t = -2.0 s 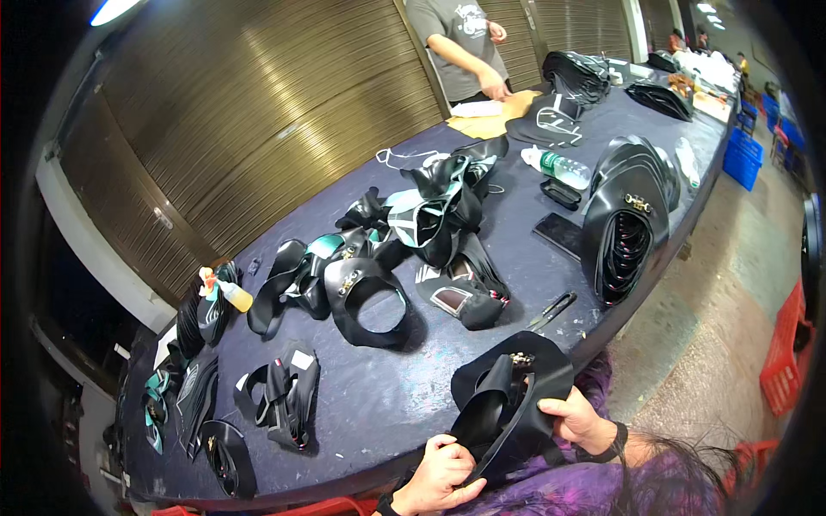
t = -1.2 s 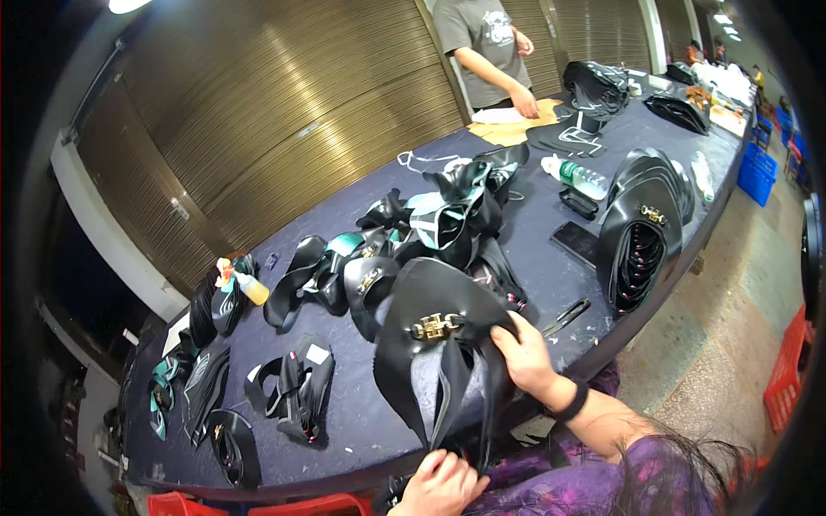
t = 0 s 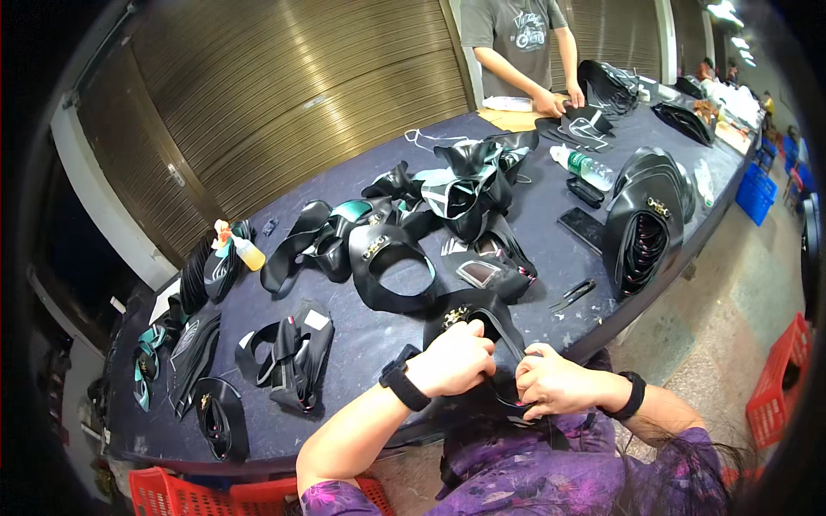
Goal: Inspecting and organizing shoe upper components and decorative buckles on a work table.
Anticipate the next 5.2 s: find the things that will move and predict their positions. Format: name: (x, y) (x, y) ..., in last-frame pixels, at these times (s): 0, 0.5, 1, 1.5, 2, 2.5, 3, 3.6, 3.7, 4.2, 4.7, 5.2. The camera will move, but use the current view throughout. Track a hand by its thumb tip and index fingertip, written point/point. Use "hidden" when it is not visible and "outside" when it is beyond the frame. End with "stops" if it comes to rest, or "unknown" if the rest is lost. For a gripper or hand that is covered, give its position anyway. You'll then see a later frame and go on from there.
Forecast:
black shoe upper with gold buckle and lining: (475, 342) (472, 343) (494, 347) (494, 350) (490, 348) (500, 347) (501, 359) (496, 364) (497, 364) (483, 372) (502, 356) (502, 355)
left hand: (474, 378)/(488, 372) (519, 376)/(519, 370) (511, 372)/(508, 366) (503, 397)/(510, 376) (503, 395)/(525, 360) (464, 394)/(447, 370) (482, 380)/(495, 365) (441, 395)/(476, 368) (452, 389)/(484, 371) (470, 380)/(492, 372) (476, 362)/(491, 353) (448, 383)/(475, 362)
right hand: (527, 424)/(530, 409) (537, 426)/(541, 410) (549, 399)/(562, 390) (555, 390)/(563, 386) (529, 413)/(537, 396) (513, 400)/(506, 381) (518, 412)/(513, 384) (522, 409)/(520, 382) (523, 408)/(521, 381) (519, 423)/(516, 391) (522, 402)/(520, 363) (517, 402)/(515, 377)

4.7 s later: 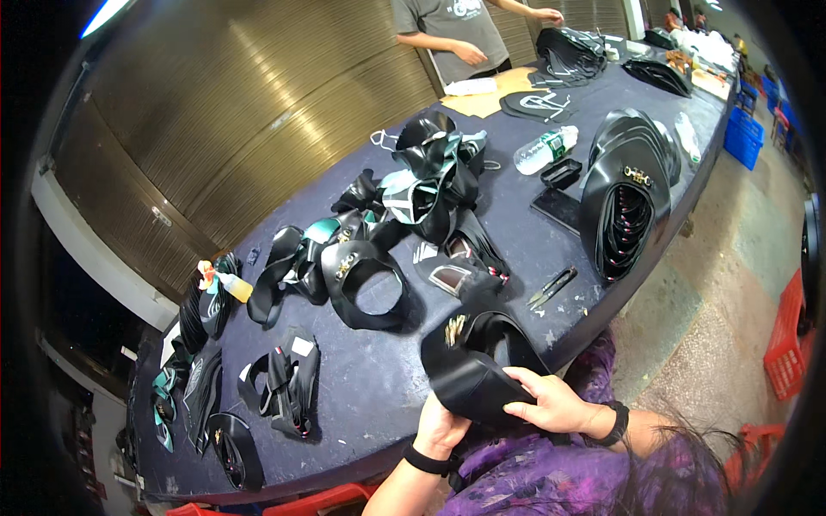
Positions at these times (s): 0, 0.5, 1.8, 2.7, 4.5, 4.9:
black shoe upper with gold buckle and lining: (480, 364) (479, 363) (461, 372) (485, 359) (485, 393) (429, 339)
left hand: (454, 372)/(470, 361) (426, 399)/(451, 374) (424, 413)/(438, 379) (437, 394)/(438, 363) (437, 404)/(450, 379) (402, 392)/(425, 371)
right hand: (506, 408)/(501, 369) (502, 409)/(498, 383) (524, 359)/(503, 312) (544, 335)/(517, 319) (535, 376)/(501, 361) (497, 405)/(463, 398)

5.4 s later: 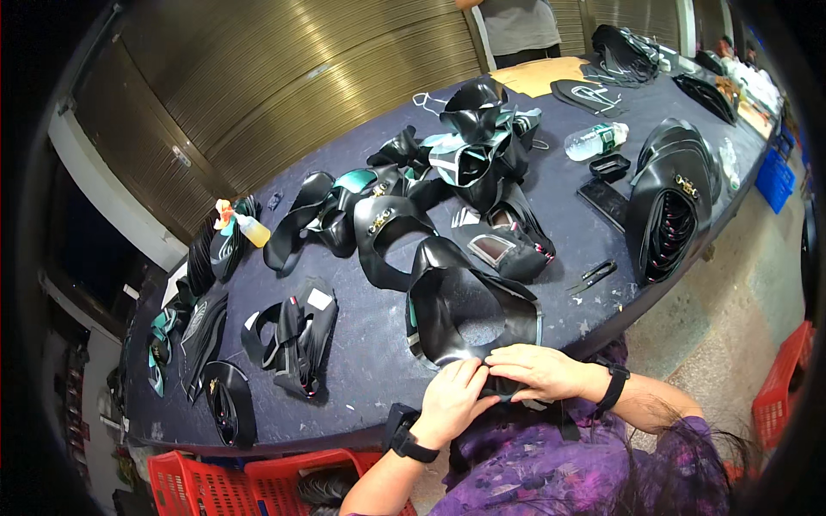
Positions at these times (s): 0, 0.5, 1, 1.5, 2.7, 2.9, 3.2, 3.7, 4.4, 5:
black shoe upper with gold buckle and lining: (471, 316) (470, 316) (474, 316) (475, 314) (476, 316) (476, 314) (475, 318) (485, 331) (517, 337) (498, 293)
left hand: (494, 399)/(490, 368) (496, 388)/(495, 377) (502, 396)/(494, 370) (502, 395)/(494, 384) (492, 414)/(494, 364) (484, 402)/(500, 368) (477, 395)/(490, 363) (493, 406)/(503, 385) (431, 351)/(441, 334) (433, 385)/(438, 373)
right hand: (516, 400)/(492, 370) (516, 395)/(491, 364) (515, 390)/(499, 377) (513, 404)/(498, 380) (511, 389)/(507, 380) (529, 400)/(521, 390) (522, 385)/(499, 359) (527, 390)/(511, 381) (602, 365)/(602, 356) (477, 392)/(460, 359)

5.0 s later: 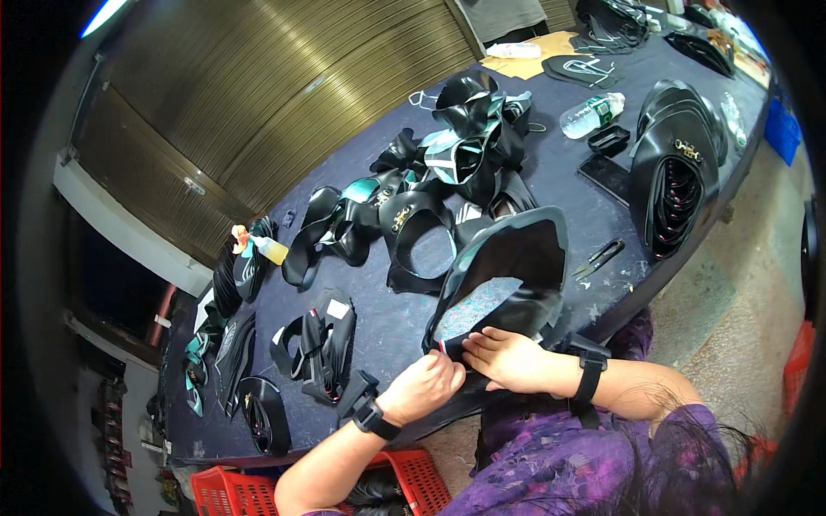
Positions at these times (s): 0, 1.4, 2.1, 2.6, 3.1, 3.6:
black shoe upper with gold buckle and lining: (501, 286) (446, 322) (251, 428) (257, 412) stops
black shoe upper with gold buckle: (419, 239) (419, 239) (419, 239) (419, 239) (416, 253) (447, 309)
left hand: (447, 383)/(450, 371) (454, 395)/(430, 358) (297, 465)/(289, 461) (274, 442)/(249, 433) (357, 392)/(338, 375) (349, 401)/(341, 391)
right hand: (491, 386)/(470, 355) (491, 389)/(490, 373) (513, 380)/(497, 368) (515, 362)/(504, 350) (462, 303)/(454, 285) (531, 370)/(501, 350)

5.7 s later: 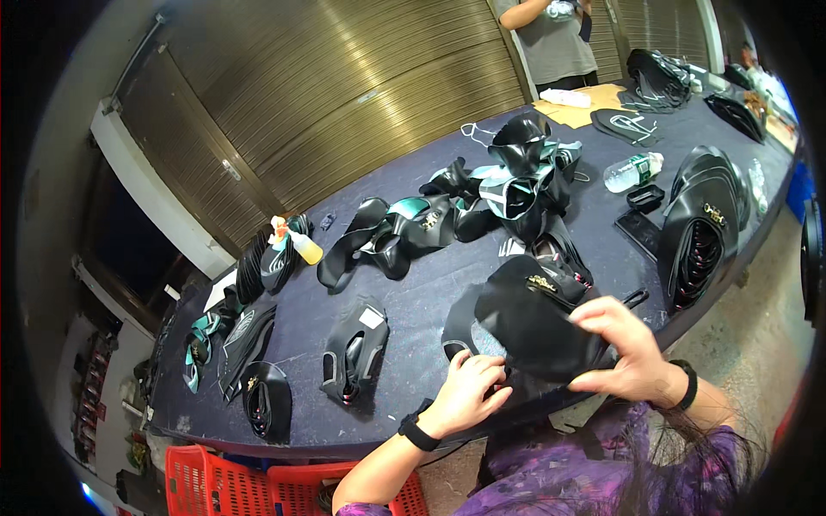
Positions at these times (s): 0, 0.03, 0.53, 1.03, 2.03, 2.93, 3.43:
black shoe upper with gold buckle: (536, 316) (532, 321) (484, 336) (489, 338) (483, 340) (468, 349) (440, 368)
black padded shoe lining: (467, 335) (467, 335) (498, 367) (501, 354) (493, 358) (478, 361) (450, 378)
left hand: (507, 391)/(502, 377) (507, 389)/(502, 373) (432, 356)/(448, 342) (488, 391)/(504, 377) (497, 437)/(493, 407) (485, 429)/(482, 403) (465, 436)/(457, 409)
right hand: (572, 386)/(575, 327) (564, 396)/(566, 339) (529, 431)/(503, 419) (519, 430)/(509, 404) (521, 424)/(508, 405) (502, 417)/(489, 402) (479, 421)/(462, 407)

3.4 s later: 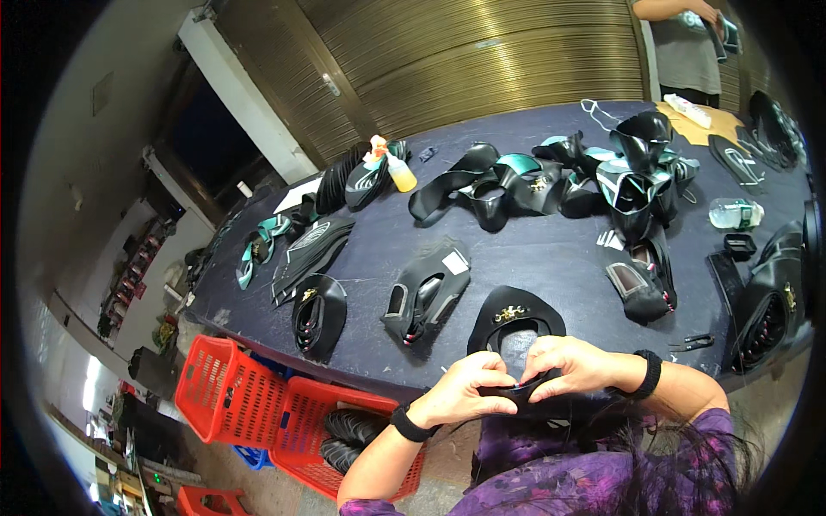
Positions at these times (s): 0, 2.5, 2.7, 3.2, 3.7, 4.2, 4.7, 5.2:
black shoe upper with gold buckle: (516, 339) (498, 328) (500, 348) (512, 353) (557, 344) (561, 376) (574, 377) (576, 374)
black padded shoe lining: (516, 351) hidden hidden hidden hidden (546, 384) (556, 390) (554, 383)
left hand: (513, 415)/(515, 385) (552, 392)/(543, 380) (553, 405)/(543, 393) (560, 413)/(547, 403) (547, 418)/(535, 418) (519, 453)/(511, 449) (507, 452)/(505, 447) (510, 429)/(505, 428)

